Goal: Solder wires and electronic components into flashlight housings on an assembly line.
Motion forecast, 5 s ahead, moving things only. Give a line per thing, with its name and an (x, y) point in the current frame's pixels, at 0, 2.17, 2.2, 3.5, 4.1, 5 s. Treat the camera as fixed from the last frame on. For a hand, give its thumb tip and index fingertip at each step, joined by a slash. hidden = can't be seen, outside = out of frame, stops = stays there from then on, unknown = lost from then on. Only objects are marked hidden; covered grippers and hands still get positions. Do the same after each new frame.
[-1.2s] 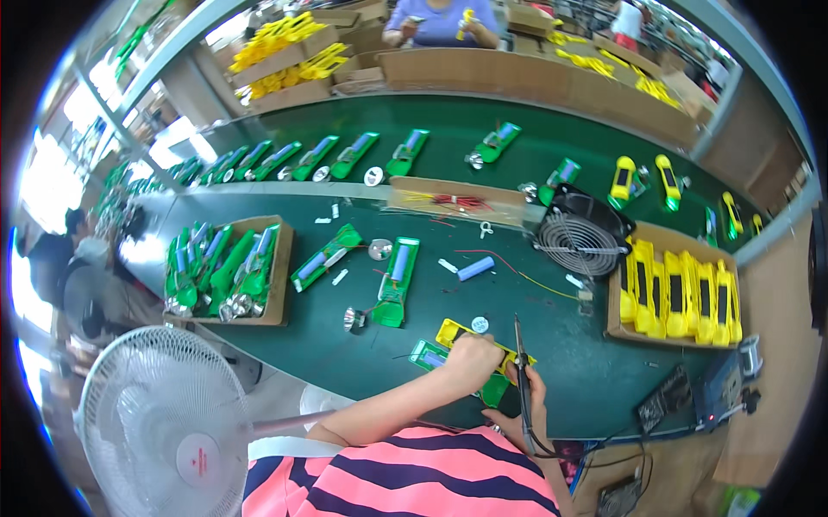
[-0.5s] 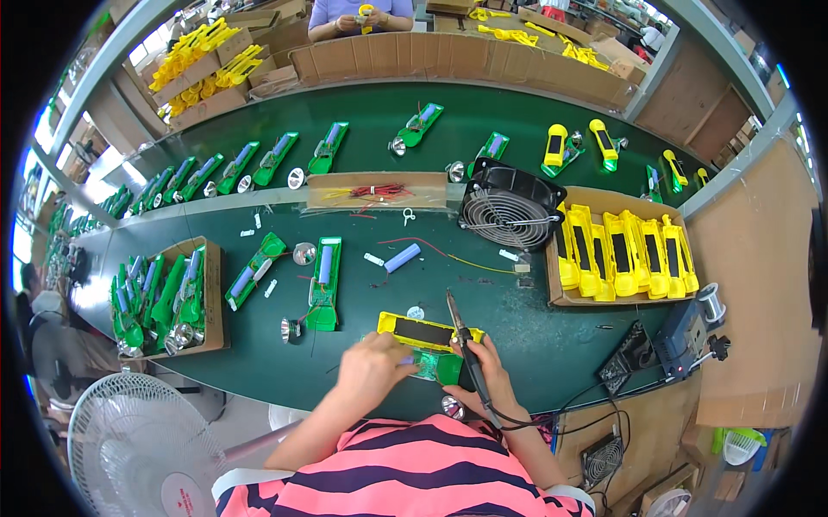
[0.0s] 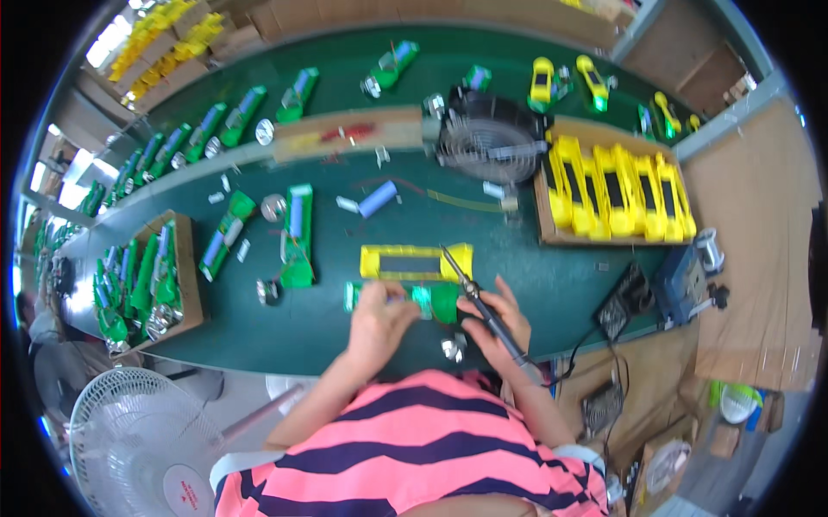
soldering iron: (492, 317) (509, 341) (512, 343) (511, 336) (516, 333) (611, 314)
yellow flashlight shell with solar panel: (414, 262) (414, 262) (414, 262) (414, 262) (414, 262) (391, 245)
green flashlight housing with battery: (408, 301) (404, 300) (404, 300) (404, 299) (405, 299) (411, 272)
left hand: (411, 315)/(411, 309) (342, 316)/(347, 295) (349, 317)/(358, 296) (402, 321)/(410, 312) (404, 319)/(413, 310) (359, 290)/(340, 264)
right hand: (460, 323)/(471, 298) (483, 336)/(489, 324) (484, 336)/(490, 325) (482, 331)/(490, 322) (500, 328)/(505, 318) (598, 302)/(607, 289)

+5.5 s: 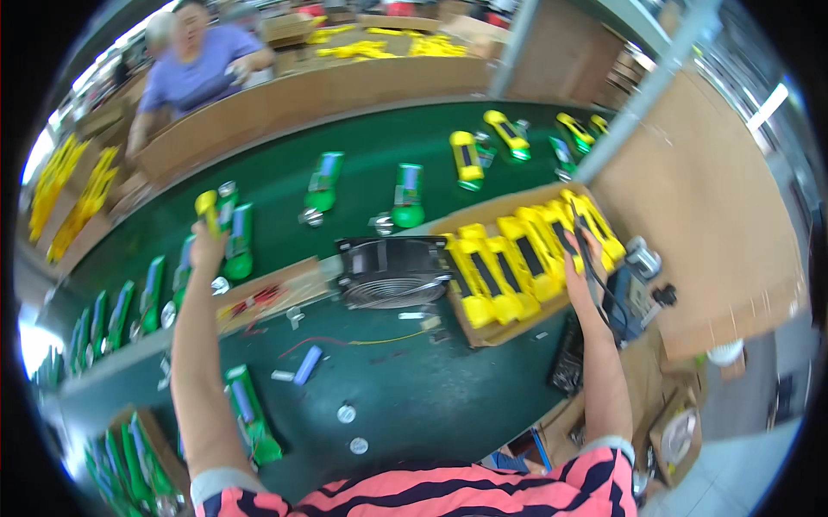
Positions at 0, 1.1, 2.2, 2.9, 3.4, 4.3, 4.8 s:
soldering iron: (586, 258) (613, 249) (584, 260) (435, 419) (472, 431) (455, 424) (473, 439)
yellow flashlight shell with solar panel: (208, 213) (241, 224) stops
green flashlight housing with battery: (228, 207) (257, 214) stops
yellow flashlight shell with solar panel: (595, 229) (581, 226) (563, 244) (416, 454) (394, 442) (397, 442) (403, 443)
green flashlight housing with battery: (184, 268) (130, 285) (383, 481) (373, 473) stops
left hand: (229, 230)/(205, 223) (126, 264)/(100, 247) (366, 502)/(366, 497) (396, 461)/(393, 458) (354, 445)/(357, 444) stops
right hand: (571, 254)/(585, 231) (586, 246)/(597, 209) (577, 252)/(588, 230) (429, 424)/(418, 410) (447, 438)/(446, 427) (433, 430)/(430, 424) (450, 452)/(456, 432)

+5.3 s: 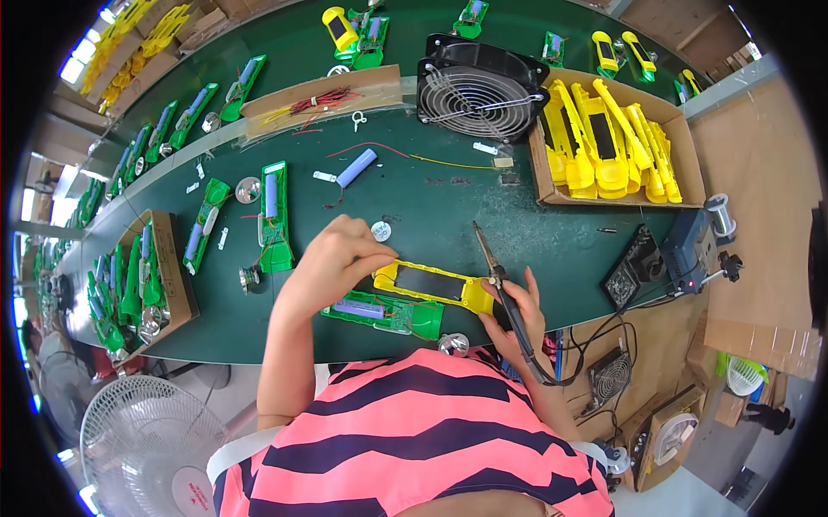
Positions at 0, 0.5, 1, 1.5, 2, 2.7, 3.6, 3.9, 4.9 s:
soldering iron: (510, 308) (504, 296) (518, 303) (519, 278) (528, 289) (455, 300) (510, 335) (514, 328) (523, 327)
yellow flashlight shell with solar panel: (432, 284) (432, 279) (402, 270) (403, 269) (403, 269) (403, 263) (408, 247) stops
green flashlight housing with battery: (386, 314) (386, 314) (386, 314) (386, 314) (386, 314) (386, 314) (395, 287) stops
left hand: (391, 276)/(394, 270) (420, 316)/(430, 302) (407, 277)/(411, 275) (403, 278)/(410, 274) (407, 274)/(409, 274) (413, 284)/(408, 280) (399, 303)/(398, 297) stops
right hand: (483, 313)/(498, 285) (480, 309)/(491, 275) (487, 302)/(495, 287) (487, 281)/(488, 269) (506, 290)/(509, 274) (428, 328)/(451, 273) (471, 334)/(477, 318) (485, 320)/(492, 307) (496, 319)/(502, 304)

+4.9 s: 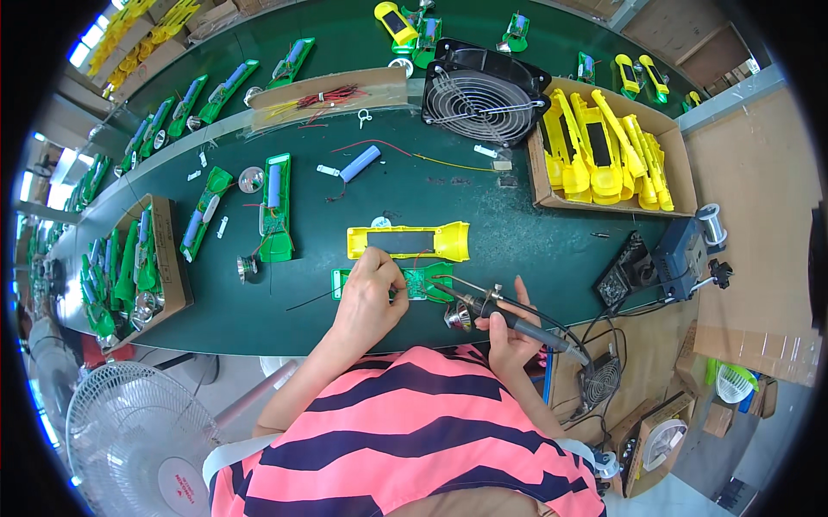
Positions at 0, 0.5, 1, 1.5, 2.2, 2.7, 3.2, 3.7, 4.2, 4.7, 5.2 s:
soldering iron: (517, 323) (516, 323) (519, 322) (514, 321) (512, 318) (535, 313) (581, 308) (592, 285) (596, 285) (664, 181) (676, 205)
yellow flashlight shell with solar panel: (408, 242) (408, 242) (408, 242) (408, 242) (408, 242) (408, 242) (396, 260) (302, 11) (312, 30) stops
green flashlight housing with battery: (393, 282) (392, 283) (393, 283) (394, 282) (393, 282) (398, 281) (399, 285) (325, 25) (334, 27) stops
yellow flashlight shell with solar panel: hidden hidden hidden hidden hidden hidden (655, 169) (655, 169) (655, 169) (657, 173) (641, 141)
green flashlight housing with battery: (228, 90) (228, 90) (228, 90) (228, 90) (228, 90) (228, 90) (228, 90) (228, 90) (228, 90) (241, 35) (371, 300)
left hand: (395, 293)/(393, 285) (329, 297)/(320, 293) (396, 309)/(405, 296) (395, 307)/(405, 294) (396, 307)/(404, 293) (391, 300)/(400, 279) (361, 296)/(353, 275) (296, 55)/(269, 38) (274, 48)/(264, 44) (242, 46)/(239, 8) (342, 290)/(330, 280)
right hand: (492, 315)/(498, 301) (485, 313)/(492, 303) (490, 315)/(495, 304) (484, 314)/(489, 302) (481, 312)/(488, 301) (512, 307)/(520, 291) (567, 295)/(576, 284) (574, 270)/(578, 264) (581, 273)/(589, 263) (645, 170)/(673, 156) (647, 190)/(656, 167)

